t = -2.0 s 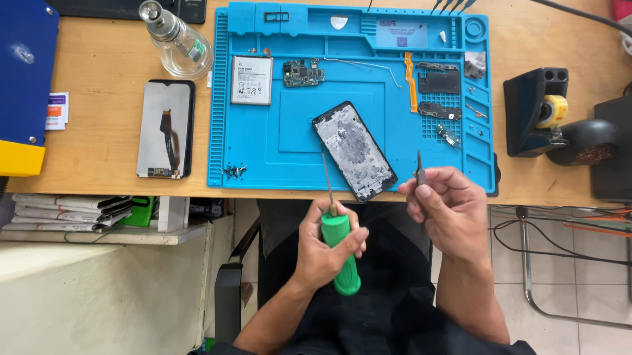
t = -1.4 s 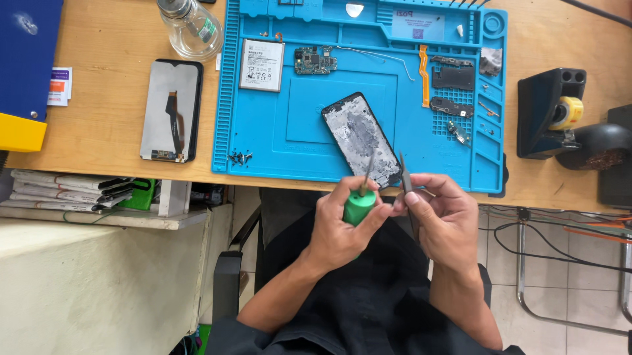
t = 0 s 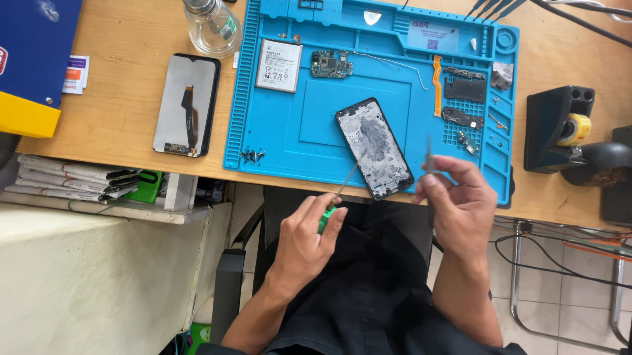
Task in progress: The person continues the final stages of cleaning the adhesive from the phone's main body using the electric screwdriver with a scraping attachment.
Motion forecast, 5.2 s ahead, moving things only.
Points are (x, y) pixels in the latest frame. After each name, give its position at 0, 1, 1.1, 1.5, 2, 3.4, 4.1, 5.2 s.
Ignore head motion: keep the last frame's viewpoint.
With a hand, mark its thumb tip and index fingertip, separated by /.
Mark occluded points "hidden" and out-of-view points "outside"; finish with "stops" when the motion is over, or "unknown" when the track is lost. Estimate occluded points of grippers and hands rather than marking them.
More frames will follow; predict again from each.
green electric screwdriver: (325, 219) (336, 172) (301, 169) (278, 170) (279, 169) (285, 171) (282, 168) (277, 164)
silver scalpel knife: (430, 177) (457, 158) stops
black tape dispenser: (558, 128) (548, 126) (546, 123) (568, 228) (495, 302) stops
left hand: (346, 209)/(341, 198) (348, 170)/(344, 156) (312, 163)/(307, 149) (285, 162)/(280, 154) (289, 157)/(285, 149) (290, 160)/(288, 151) (288, 157)/(284, 151) (293, 146)/(276, 152)
right hand: (428, 177)/(437, 160) (544, 139)/(602, 139) (534, 136)/(589, 147) (594, 244)/outside outside (482, 320)/(480, 323) (480, 320)/(475, 322) (476, 314)/(473, 316)

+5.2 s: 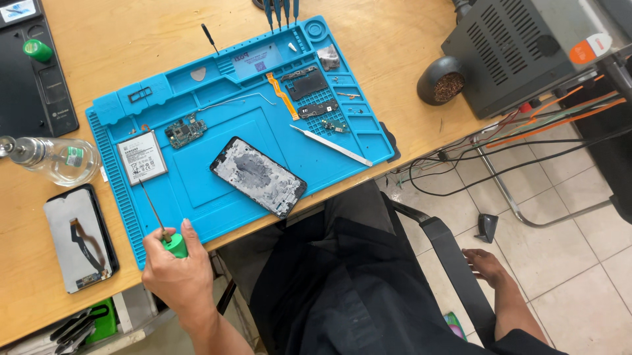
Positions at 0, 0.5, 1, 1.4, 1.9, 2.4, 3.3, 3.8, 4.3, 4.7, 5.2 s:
green electric screwdriver: (177, 247) (173, 256) (339, 249) (352, 264) (362, 264) (358, 262) (358, 257) (353, 249) (371, 255) (371, 257) (371, 261)
left hand: (183, 223)/(170, 237) (179, 230)/(171, 242) (337, 248)/(328, 219) (290, 217)/(265, 194) (283, 211)/(285, 191) (282, 214)/(287, 188) (291, 208)/(285, 189) (297, 200)/(292, 186) (297, 198)/(292, 185) (296, 198)/(291, 185) (292, 200)/(287, 185)
right hand: (464, 251)/(465, 253) (479, 239)/(478, 250) (339, 280)/(333, 222) (346, 241)/(327, 245) (352, 240)/(349, 245) (348, 237)/(345, 245) (349, 243)/(348, 236) (345, 239)/(342, 229) (359, 235)/(353, 238) (360, 236)/(357, 240) (360, 239)/(357, 243)

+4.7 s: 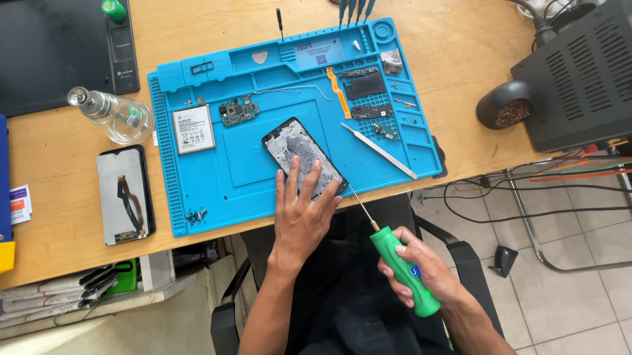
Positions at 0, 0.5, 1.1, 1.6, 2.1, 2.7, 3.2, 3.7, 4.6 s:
green electric screwdriver: (404, 270) (404, 274) (404, 282) (400, 281) (406, 267) (402, 272) (404, 267) (395, 242) (381, 228)
right hand: (396, 247)/(391, 250) (396, 250)/(391, 253) (395, 254)/(390, 262) (393, 253)/(385, 259) (399, 243)/(389, 246) (393, 245)/(388, 251) (395, 242)/(392, 248) (384, 221)/(380, 222) (368, 206)/(362, 202)

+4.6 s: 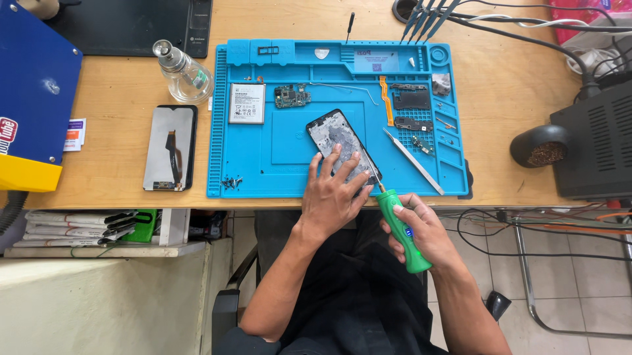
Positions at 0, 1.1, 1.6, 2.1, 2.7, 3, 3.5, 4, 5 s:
green electric screwdriver: (403, 231) (407, 225) (402, 225) (402, 225) (404, 217) (406, 216) (403, 217) (387, 206) (401, 212)
right hand: (396, 207)/(389, 203) (395, 204)/(391, 196) (394, 207)/(393, 197) (389, 204)/(387, 196) (389, 197)/(388, 190) (391, 200)/(391, 191) (388, 202)/(389, 192) (374, 193)/(381, 179) (384, 194)/(386, 187)

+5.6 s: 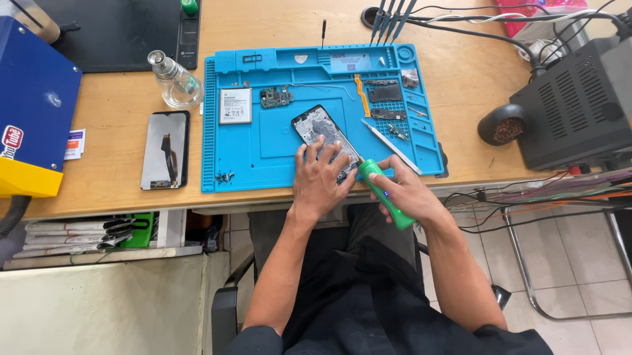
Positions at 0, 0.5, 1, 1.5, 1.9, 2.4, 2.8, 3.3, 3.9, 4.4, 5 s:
green electric screwdriver: (386, 194) (379, 190) (377, 191) (376, 191) (378, 192) (379, 190) (377, 192) (370, 193) (365, 197) (369, 188) (374, 216)
left hand: (354, 171)/(347, 162) (353, 172)/(347, 162) (354, 174)/(347, 165) (354, 174)/(347, 165) (354, 175)/(348, 165) (354, 176)/(347, 165) (341, 180)/(338, 168) (347, 182)/(336, 163) (349, 178)/(340, 162) (353, 169)/(336, 147) (332, 191)/(313, 151)
right hand: (368, 174)/(370, 170) (367, 168)/(365, 165) (367, 168)/(364, 163) (367, 169)/(364, 164) (368, 169)/(365, 165) (368, 167)/(364, 165) (367, 171)/(362, 167) (363, 174)/(358, 168) (360, 175)/(359, 171) (365, 166)/(362, 161) (367, 194)/(358, 191)

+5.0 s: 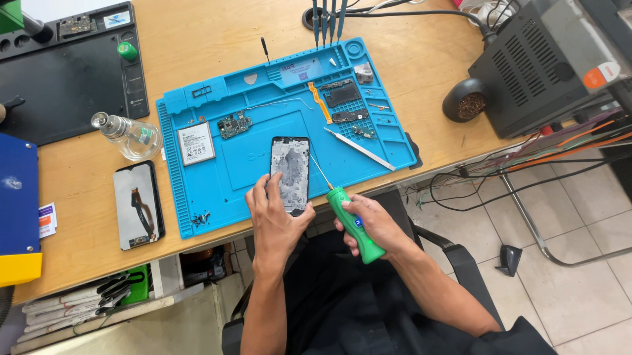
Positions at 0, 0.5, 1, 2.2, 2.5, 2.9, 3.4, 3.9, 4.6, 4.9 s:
green electric screwdriver: (354, 224) (356, 225) (379, 255) (382, 249) (376, 245) (370, 232) (356, 238) (354, 238) (376, 249) (387, 251)
phone body with adhesive residue: (289, 176) (292, 175) (281, 179) (289, 178) (289, 178) (289, 179) (288, 178) (288, 178) (285, 180) (275, 183)
left hand: (308, 208)/(279, 173) (307, 207)/(279, 174) (298, 210)/(272, 179) (314, 191)/(319, 180) (312, 190)/(317, 180) (320, 191)/(319, 172) (327, 187)/(320, 163) (325, 185)/(318, 161) (308, 182)/(311, 164) (293, 209)/(293, 210)
right hand: (342, 204)/(334, 201) (346, 205)/(333, 204) (367, 246)/(357, 231) (369, 229)/(359, 229) (363, 227)/(354, 227) (358, 212)/(350, 212) (347, 216)/(343, 216) (343, 217)/(342, 212) (361, 240)/(358, 228) (369, 257)/(365, 243)

